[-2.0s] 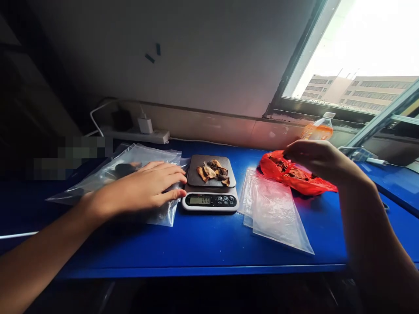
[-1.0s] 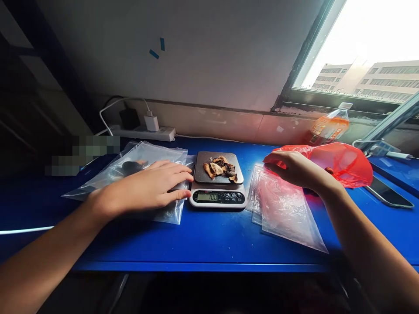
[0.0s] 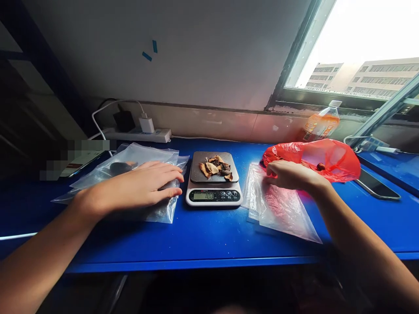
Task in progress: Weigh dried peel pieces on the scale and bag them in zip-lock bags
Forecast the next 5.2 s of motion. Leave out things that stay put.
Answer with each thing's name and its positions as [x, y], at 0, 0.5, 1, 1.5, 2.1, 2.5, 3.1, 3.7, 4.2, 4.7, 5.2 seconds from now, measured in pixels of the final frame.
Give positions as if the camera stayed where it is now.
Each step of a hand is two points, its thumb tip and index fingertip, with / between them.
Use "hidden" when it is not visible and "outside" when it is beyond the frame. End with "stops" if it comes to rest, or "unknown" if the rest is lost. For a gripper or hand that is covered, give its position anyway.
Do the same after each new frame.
clear zip-lock bag: [285, 205] [285, 205] [278, 205] [278, 204] [258, 211] [174, 177] [153, 206] [143, 190] [160, 183] [132, 156] [134, 160]
left hand: [182, 191]/[185, 186] [181, 193]/[184, 186] [181, 193]/[184, 185] [180, 194]/[183, 187] [175, 173]/[182, 157] [186, 149]/[182, 151] [200, 171]/[191, 187] [191, 177]/[175, 194] [201, 212]/[210, 155] [182, 172]/[163, 113] [184, 174]/[172, 120]
right hand: [268, 181]/[272, 181] [269, 177]/[269, 175] [270, 176]/[270, 176] [269, 176]/[270, 178] [266, 166]/[272, 168] [207, 153]/[218, 161] [199, 178]/[195, 173] [199, 183]/[190, 170] [200, 201]/[196, 158] [197, 184]/[199, 155] [198, 168]/[204, 168]

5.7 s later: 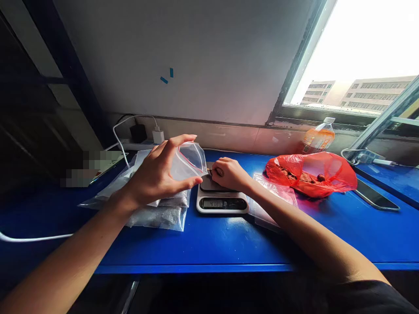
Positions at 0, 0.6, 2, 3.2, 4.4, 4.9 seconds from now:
bunch of dried peel pieces: [218, 173] [224, 147] hidden [215, 213] [206, 216] [175, 188]
clear zip-lock bag: [181, 167] [189, 170] [179, 171] [215, 192] [205, 195] [170, 166]
left hand: [200, 179]/[193, 139] [205, 182]/[194, 138] [200, 162]/[169, 129] [201, 159]/[196, 162] [195, 161]/[194, 162] [145, 130]/[143, 126]
right hand: [215, 172]/[215, 176] [214, 148]/[215, 154] unknown

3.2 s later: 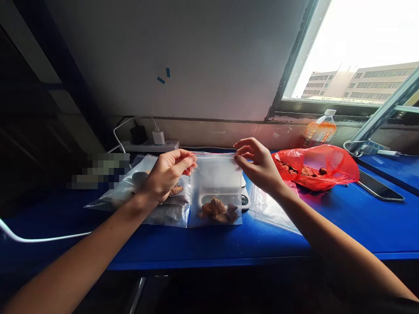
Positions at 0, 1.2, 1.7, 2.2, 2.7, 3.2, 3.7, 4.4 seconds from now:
bunch of dried peel pieces: [217, 210] [208, 213] [176, 188] [185, 182] stops
clear zip-lock bag: [216, 190] [206, 193] [171, 166] [179, 180] stops
bunch of dark dried peel pieces: hidden hidden hidden hidden hidden [247, 160] [226, 175] [226, 175]
left hand: [200, 158]/[196, 161] [194, 160]/[193, 161] [144, 131]/[142, 128] [158, 140]/[148, 127] [182, 157]/[183, 151] [186, 160]/[186, 154] [186, 163]/[188, 156] [185, 163]/[189, 156]
right hand: [234, 161]/[234, 150] [231, 160]/[226, 156] [318, 134]/[314, 129] [290, 168]/[291, 167] [301, 160]/[296, 159] [246, 164]/[239, 163] [231, 171]/[224, 156] [273, 174]/[267, 179]

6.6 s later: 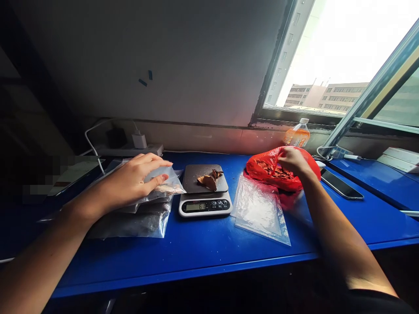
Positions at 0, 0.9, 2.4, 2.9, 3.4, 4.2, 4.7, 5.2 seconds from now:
right hand: [277, 161]/[277, 162] [214, 167]/[200, 168] [267, 171]/[268, 172] unknown

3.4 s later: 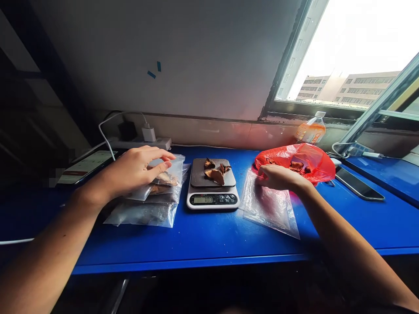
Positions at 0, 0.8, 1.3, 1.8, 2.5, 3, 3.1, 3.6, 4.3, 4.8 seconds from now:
clear zip-lock bag: [270, 204] [268, 203] [269, 203] [270, 205] [186, 211] [165, 211] [166, 214] [166, 223] [165, 219] [166, 218]
left hand: [171, 163]/[175, 161] [172, 165]/[176, 162] [172, 164]/[176, 161] [171, 165]/[176, 163] [188, 155]/[197, 144] [195, 166]/[196, 168] [196, 169]/[196, 172] [196, 175]/[197, 180] [188, 170]/[190, 177] [191, 174]/[193, 181]
right hand: [260, 180]/[262, 182] [260, 180]/[257, 175] [259, 180]/[257, 174] [261, 179]/[261, 180] [217, 164]/[226, 169] [199, 171]/[202, 175] [196, 173]/[201, 177] [203, 187]/[204, 183] [198, 184]/[187, 180] [199, 186]/[190, 183]

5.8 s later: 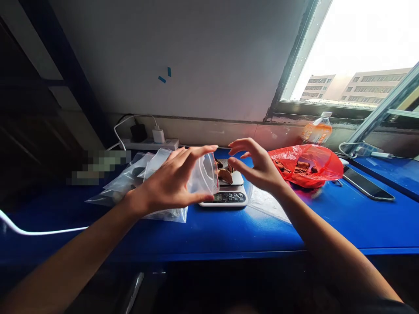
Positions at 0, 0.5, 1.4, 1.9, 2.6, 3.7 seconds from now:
bunch of dark dried peel pieces: [225, 173] [217, 167] [207, 154] [204, 143] hidden [200, 192]
clear zip-lock bag: [195, 178] [188, 168] [186, 166] [188, 164] [183, 159] [198, 179]
left hand: [212, 199]/[216, 149] [205, 182]/[201, 138] [210, 183]/[192, 131] [211, 176]/[190, 127] [209, 168]/[181, 123] [188, 150]/[184, 151]
right hand: [227, 163]/[227, 149] [210, 174]/[211, 166] [204, 169]/[194, 158] [190, 142]/[189, 130] [190, 151]/[198, 155] [221, 153]/[224, 154]

